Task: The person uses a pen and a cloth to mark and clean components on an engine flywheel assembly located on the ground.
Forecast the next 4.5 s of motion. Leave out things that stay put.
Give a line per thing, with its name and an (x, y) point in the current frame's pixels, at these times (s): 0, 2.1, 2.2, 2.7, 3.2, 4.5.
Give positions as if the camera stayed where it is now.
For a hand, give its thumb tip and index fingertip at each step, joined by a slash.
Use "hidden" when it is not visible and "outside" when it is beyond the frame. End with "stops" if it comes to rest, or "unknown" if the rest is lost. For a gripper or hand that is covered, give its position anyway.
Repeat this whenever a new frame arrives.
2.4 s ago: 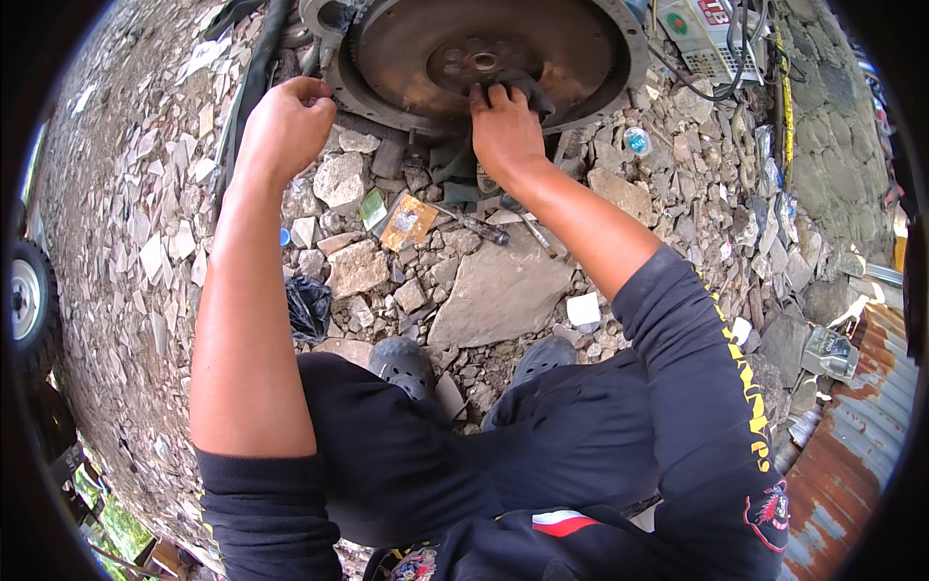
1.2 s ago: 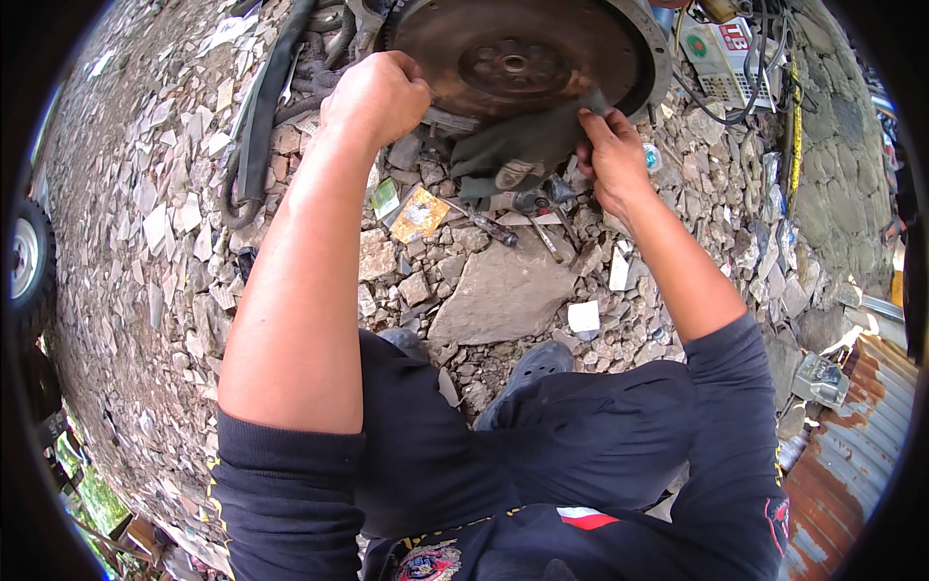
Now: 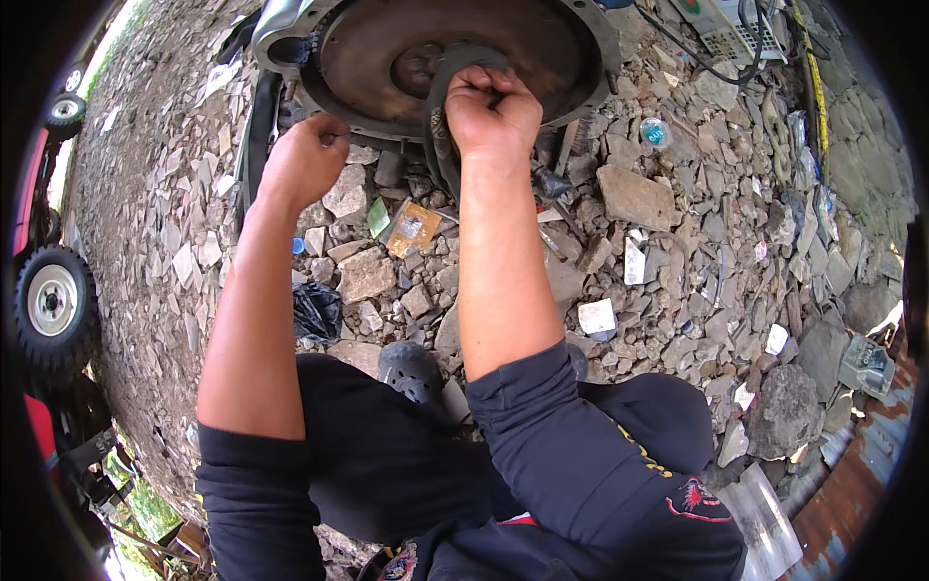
dark green cloth: (447, 109) (478, 155) (476, 156) (474, 157) (469, 147) (444, 141)
left hand: (340, 141)/(339, 127) (321, 125)/(321, 112) (317, 131)/(317, 118) (318, 131)/(320, 118) (329, 126)/(332, 115) (331, 125)/(332, 114)
right hand: (498, 69)/(512, 74) (535, 98)/(523, 73) (531, 105)/(521, 79) (534, 111)/(518, 81) (506, 116)/(515, 92) (490, 122)/(466, 109)

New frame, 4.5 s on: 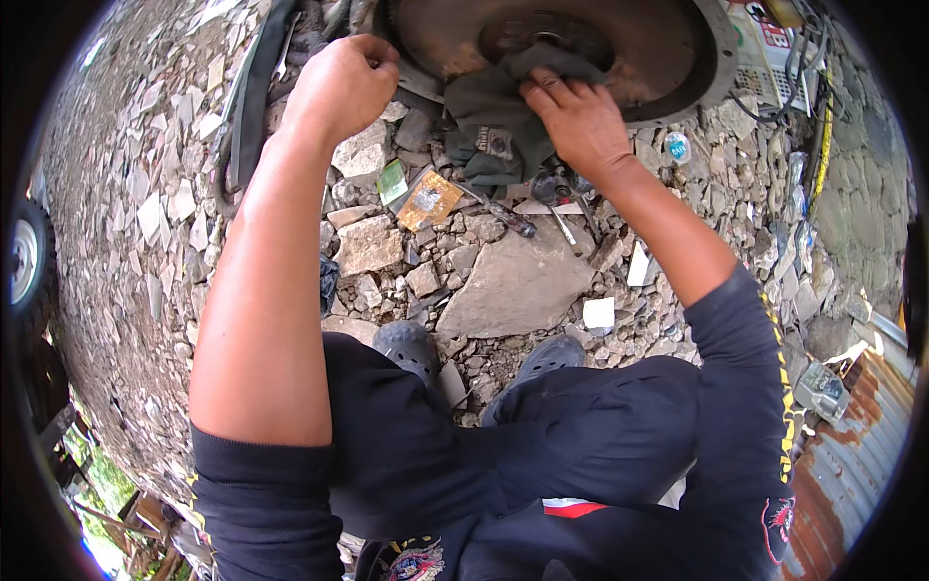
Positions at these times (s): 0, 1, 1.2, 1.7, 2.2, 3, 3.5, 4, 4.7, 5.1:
dark green cloth: (496, 113) (485, 105) (516, 118) (469, 109) (467, 113) (469, 130) (549, 116) (432, 16) (448, 101) (456, 107)
left hand: (379, 66)/(376, 54) (377, 64)/(371, 49) (360, 66)/(358, 51) (348, 72)/(346, 59) (359, 70)/(356, 58) (302, 81)/(307, 72) (349, 61)/(352, 53) (319, 65)/(318, 60) (287, 91)/(288, 83) (297, 89)/(298, 81)
right hand: (553, 106)/(530, 85) (548, 107)/(521, 85) (572, 107)/(552, 87) (514, 70)/(493, 49) (513, 105)/(493, 83) (504, 125)/(491, 115) (607, 101)/(598, 64) (437, 9)/outside (415, 118)/(424, 79) (401, 108)/(408, 62)

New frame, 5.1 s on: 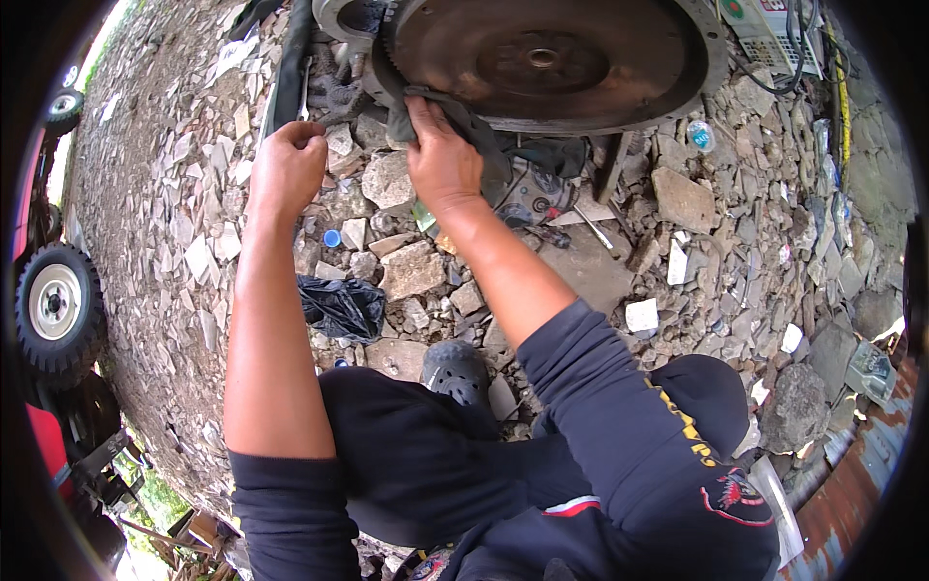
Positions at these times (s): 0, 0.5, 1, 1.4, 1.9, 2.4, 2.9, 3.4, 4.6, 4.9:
dark green cloth: (472, 134) (515, 155) (523, 142) (443, 118) (539, 161) (533, 157) (493, 170) (422, 128) (452, 176) (474, 201)
silver marking pen: (595, 231) (595, 231) (595, 231) (595, 231) (595, 231) (595, 231) (595, 231) (595, 231) (595, 231) (584, 212)
left hand: (319, 138)/(319, 129) (348, 115)/(351, 108) (347, 113)/(348, 106) (328, 125)/(329, 120) (361, 110)/(360, 103) (365, 110)/(363, 101) (343, 122)/(342, 113) (320, 121)/(322, 111) (339, 107)/(337, 97) (373, 92)/(369, 82)
right hand: (420, 141)/(419, 97) (596, 141)/(586, 138) (581, 123)/(585, 109) (426, 147)/(425, 122) (611, 151)/(585, 124) (601, 119)/(632, 107) (523, 143)/(557, 129) (398, 142)/(395, 140) (438, 208)/(428, 200) (585, 202)/(587, 196)

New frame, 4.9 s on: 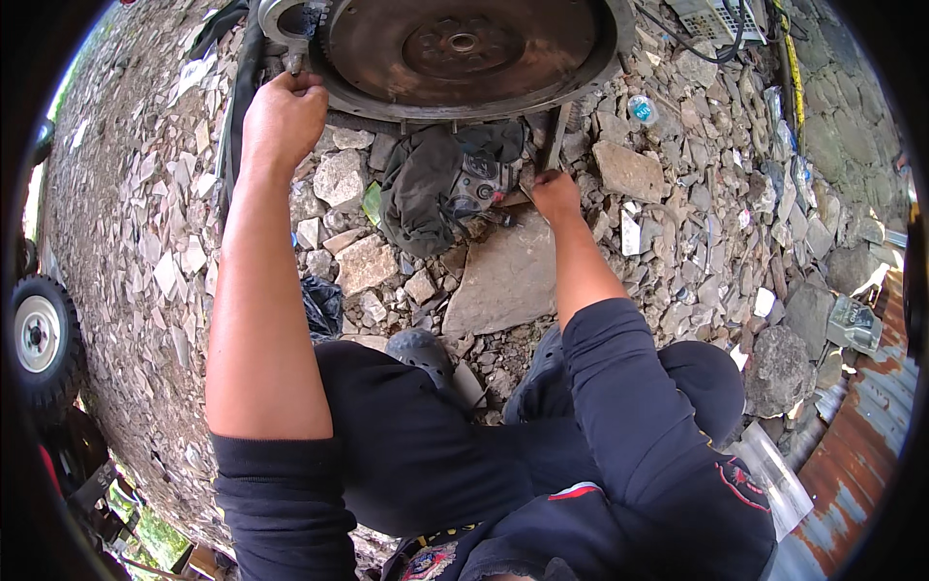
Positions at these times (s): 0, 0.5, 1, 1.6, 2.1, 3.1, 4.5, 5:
silver marking pen: (528, 193) (548, 168) (545, 90) (535, 41) (544, 30) (523, 57) (532, 98) hidden
left hand: (313, 93)/(311, 86) (292, 109)/(292, 102) (296, 106)/(295, 97) (298, 107)/(294, 100) (278, 113)/(276, 104) (268, 118)/(267, 110) (235, 274)/(236, 265) (210, 220)/(212, 212)
right hand: (529, 185)/(532, 179) (565, 179)/(564, 172) (530, 84)/(528, 72) (518, 48)/(530, 43) (522, 40)/(530, 34) (505, 63)/(510, 55) (511, 99)/(508, 85) (536, 191)/(523, 181)

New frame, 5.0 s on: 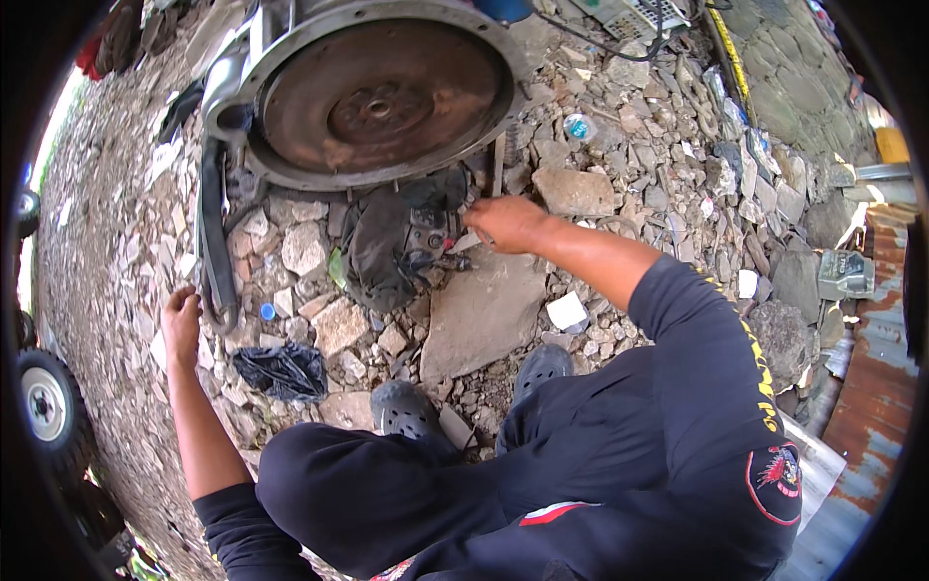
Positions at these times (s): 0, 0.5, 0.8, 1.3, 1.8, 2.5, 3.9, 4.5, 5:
silver marking pen: hidden hidden hidden hidden hidden hidden (456, 167) (448, 165) (422, 163)
left hand: (196, 294)/(198, 287) (220, 316)/(220, 311) (206, 356)/(205, 346) (179, 421)/(176, 413) (179, 286)/(180, 275) (228, 268)/(230, 258) (236, 268)/(237, 262) (253, 271)/(255, 267) (267, 255)/(270, 250)
right hand: (486, 231)/(473, 223) (502, 224)/(481, 213) (508, 216)/(494, 210) (502, 202)/(490, 193) (479, 197)/(462, 192) (477, 182)/(468, 173) (441, 158)/(447, 147) (433, 157)/(436, 148) (410, 157)/(415, 150)

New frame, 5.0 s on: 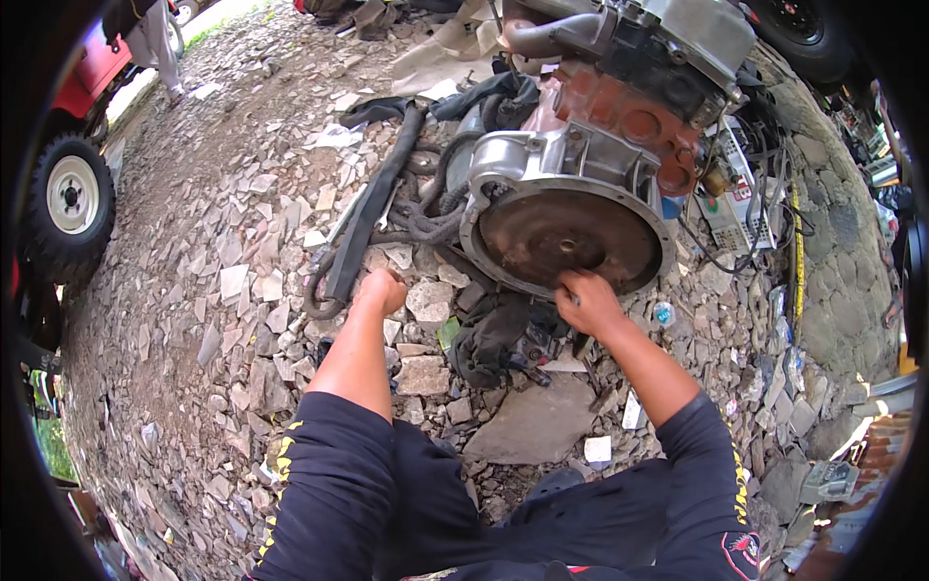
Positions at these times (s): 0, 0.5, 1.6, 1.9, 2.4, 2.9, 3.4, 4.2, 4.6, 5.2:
silver marking pen: (570, 295) (577, 283) (588, 302) (591, 298) (584, 297) (592, 273) (583, 274) (587, 269) (577, 280) (585, 288)
right hand: (566, 287)/(570, 283) (557, 273)/(550, 256) (572, 298)/(565, 284) (574, 291)/(567, 279) (572, 287)/(573, 280) (573, 273)/(573, 270) (566, 268)/(567, 269) (566, 268)/(566, 266) (560, 271)/(560, 264) (571, 278)/(568, 270)

